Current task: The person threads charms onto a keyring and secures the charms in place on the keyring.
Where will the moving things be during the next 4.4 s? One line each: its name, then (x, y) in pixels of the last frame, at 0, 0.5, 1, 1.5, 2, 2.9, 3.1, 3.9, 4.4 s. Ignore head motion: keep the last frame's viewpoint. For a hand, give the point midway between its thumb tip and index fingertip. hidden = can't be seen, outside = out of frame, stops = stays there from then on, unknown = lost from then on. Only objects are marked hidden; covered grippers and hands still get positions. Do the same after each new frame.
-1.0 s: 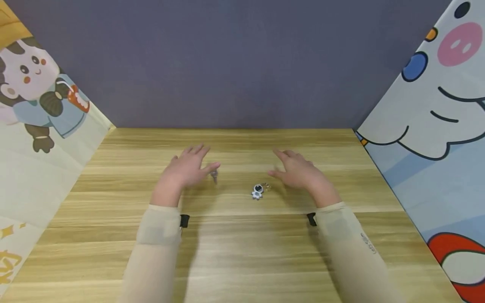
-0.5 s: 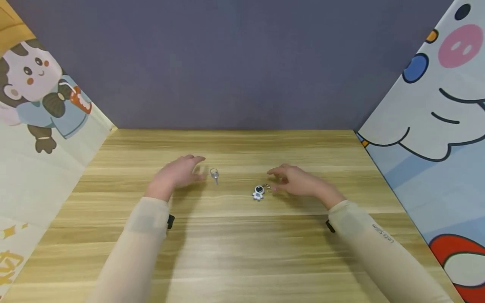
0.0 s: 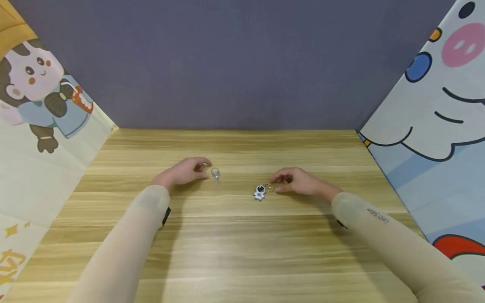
small silver key on keyring: (216, 175) (216, 175) (216, 175) (214, 175) (212, 176) (207, 171) (204, 161) stops
white astronaut charm with clasp: (260, 192) (260, 192) (260, 192) (260, 191) (261, 192) (260, 192) (263, 192) (282, 174) (279, 172)
left hand: (212, 170) (217, 170) (216, 170) (216, 170) (212, 172) (207, 164) (204, 158) (203, 153) (204, 153)
right hand: (276, 187) (272, 190) (274, 189) (272, 189) (275, 189) (277, 184) (277, 181) (277, 161) (274, 161)

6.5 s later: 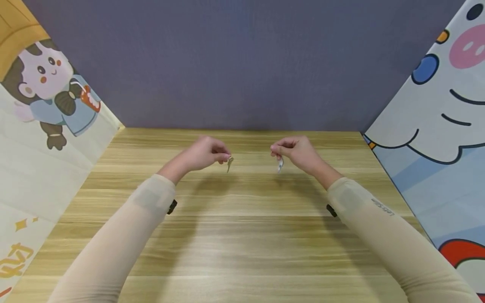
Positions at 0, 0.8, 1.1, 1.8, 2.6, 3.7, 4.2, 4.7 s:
small silver key on keyring: (230, 162) (243, 165) (246, 166) (249, 169) (250, 169) (251, 168) (252, 165) (250, 163)
white astronaut charm with clasp: (280, 164) (269, 169) (264, 174) (263, 178) (262, 179) (263, 175) stops
left hand: (231, 158) (244, 162) (247, 164) (249, 166) (249, 167) (254, 161) (254, 162) (250, 162)
right hand: (273, 149) (262, 155) (257, 161) (254, 166) (255, 168) (255, 162) stops

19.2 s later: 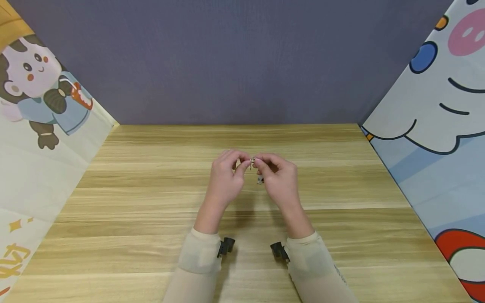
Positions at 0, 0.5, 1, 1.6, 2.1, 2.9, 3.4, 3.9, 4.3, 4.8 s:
small silver key on keyring: (251, 164) (252, 163) (252, 163) (253, 164) (253, 164) (250, 161) (247, 165) (241, 172) (239, 169) (237, 166)
white astronaut charm with clasp: (261, 178) (262, 179) (262, 179) (262, 177) (260, 175) (262, 177) (261, 181) (270, 178) (271, 167) (272, 167)
left hand: (252, 161) (252, 162) (253, 162) (254, 161) (254, 161) (250, 161) (248, 161) (244, 171) (244, 173) (239, 168)
right hand: (256, 160) (258, 159) (259, 159) (258, 159) (258, 159) (260, 159) (253, 164) (261, 180) (267, 168) (270, 166)

